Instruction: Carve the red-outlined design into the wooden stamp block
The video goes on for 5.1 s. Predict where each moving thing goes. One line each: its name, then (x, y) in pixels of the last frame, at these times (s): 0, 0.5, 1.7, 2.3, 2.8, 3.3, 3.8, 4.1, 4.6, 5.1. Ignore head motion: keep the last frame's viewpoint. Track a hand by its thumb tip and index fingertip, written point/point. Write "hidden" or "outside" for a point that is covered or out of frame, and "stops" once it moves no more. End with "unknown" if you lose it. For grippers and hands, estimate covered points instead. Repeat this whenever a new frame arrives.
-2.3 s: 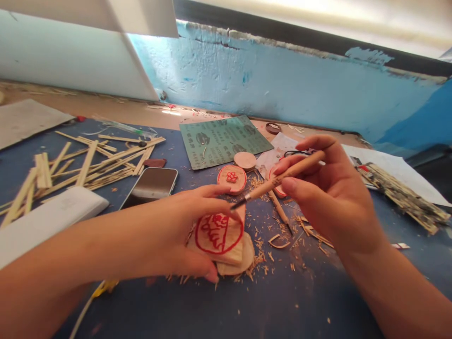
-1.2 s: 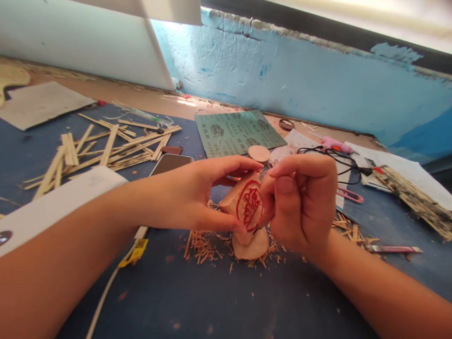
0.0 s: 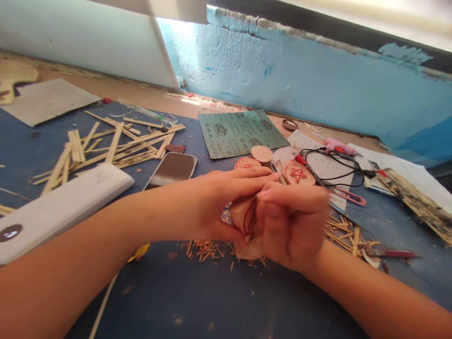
wood-handled carving chisel: hidden hidden (260, 223) (263, 226) (263, 226) (262, 225) (262, 225) (262, 223) (263, 220) (267, 210)
left hand: (247, 244)/(285, 188) (252, 250)/(285, 194) (244, 239)/(279, 192) (244, 239)/(276, 192) (246, 241)/(286, 185) (249, 246)/(283, 183) (244, 237)/(282, 179) (241, 236)/(269, 171) (241, 234)/(274, 178) (244, 233)/(279, 186)
right hand: (256, 212)/(255, 212) (273, 210)/(265, 218) (279, 195)/(268, 221) (271, 202)/(268, 204) (262, 220)/(255, 233) unknown

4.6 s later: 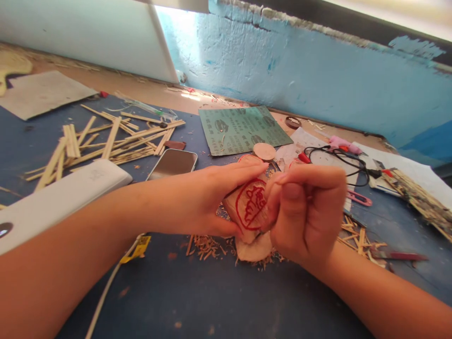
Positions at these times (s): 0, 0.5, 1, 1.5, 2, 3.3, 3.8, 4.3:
wooden block with red circular design: (248, 205) (246, 210) (245, 212) (244, 215) (243, 217) (245, 221) stops
wood-handled carving chisel: (268, 221) (273, 211) (278, 202) (289, 211) (304, 250) (304, 235) stops
left hand: (244, 235)/(278, 176) (246, 234)/(284, 186) (244, 246)/(262, 182) (243, 247)/(250, 197) (243, 246)/(254, 192) (254, 255)/(255, 203) (254, 256)/(255, 203) (257, 257)/(254, 204)
right hand: (277, 191)/(275, 182) (266, 197)/(255, 197) (282, 167)/(283, 159) (286, 216)/(301, 208) (295, 253)/(283, 235) (302, 244)/(278, 237) (298, 243)/(280, 241) (298, 243)/(283, 245)

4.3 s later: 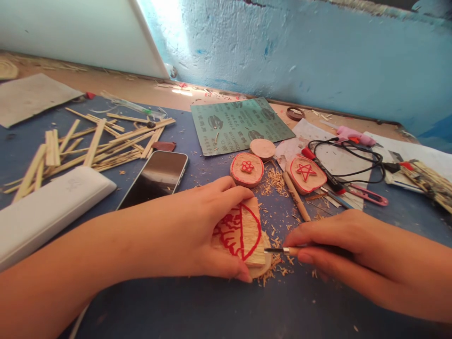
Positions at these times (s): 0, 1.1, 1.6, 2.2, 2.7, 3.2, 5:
wood-handled carving chisel: (309, 250) (309, 255) (308, 257) (301, 253) (293, 253) (290, 248) (242, 192)
left hand: (253, 277)/(251, 210) (252, 283)/(249, 213) (255, 278)/(251, 213) (257, 277)/(248, 216) (255, 276)/(247, 218) (256, 278)/(250, 217) (241, 288)/(263, 216)
right hand: (303, 261)/(285, 260) (308, 262)/(286, 253) (303, 266)/(285, 255) (295, 259)/(277, 254) (304, 258)/(281, 253) (329, 271)/(284, 262) (227, 187)/(212, 140)

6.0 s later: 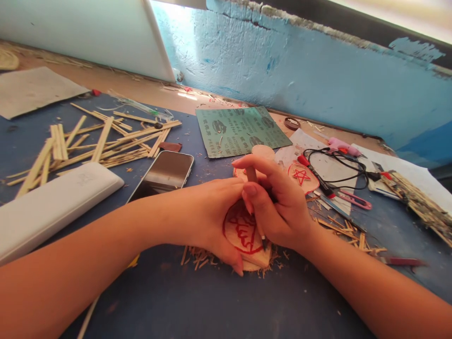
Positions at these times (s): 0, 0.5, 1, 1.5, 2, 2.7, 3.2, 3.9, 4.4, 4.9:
wood-handled carving chisel: (256, 205) (251, 213) (261, 203) (256, 208) (254, 213) (256, 208) (250, 205) (256, 209) (247, 215) (257, 211)
left hand: (249, 279)/(264, 219) (249, 276)/(258, 243) (249, 277)/(261, 214) (246, 271)/(263, 223) (247, 272)/(258, 232) (237, 261)/(261, 204) (241, 262)/(254, 237) (239, 265)/(266, 210) (238, 270)/(253, 240) (240, 265)/(263, 215)
right hand: (248, 190)/(235, 164) (238, 206)/(223, 178) (254, 184)/(245, 162) (248, 192)/(234, 170) (239, 202)/(227, 181) (247, 186)/(235, 165) (240, 194)/(225, 172) (252, 189)/(243, 169) (233, 196)/(224, 184) (246, 190)/(242, 172)

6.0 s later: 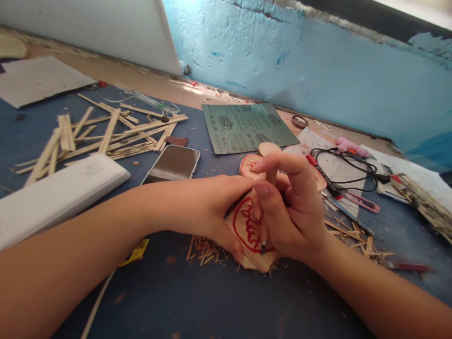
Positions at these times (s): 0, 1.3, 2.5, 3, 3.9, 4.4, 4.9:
wooden block with red circular design: hidden (250, 240) (257, 261) (255, 231) stops
wood-handled carving chisel: (267, 209) (257, 236) hidden (271, 217) (273, 217) (269, 217) (275, 219)
right hand: (257, 190)/(255, 171) (234, 207)/(219, 196) (232, 227)/(219, 226) (261, 189)/(257, 177) (261, 192)/(256, 180) (251, 193)/(243, 184) (260, 195)/(253, 184)

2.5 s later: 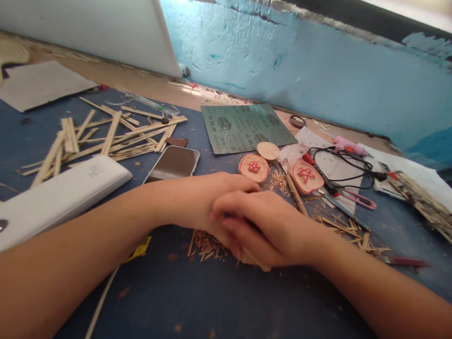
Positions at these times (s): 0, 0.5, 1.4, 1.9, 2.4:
wooden block with red circular design: (256, 256) (254, 228) stops
left hand: (242, 249)/(260, 219) (243, 261)/(259, 217) (242, 261)/(261, 215) (243, 261)/(264, 213) (242, 256)/(267, 212)
right hand: (231, 223)/(218, 222) (258, 187)/(254, 175) (258, 189)/(253, 178) (249, 190)/(241, 182) (257, 192)/(251, 181)

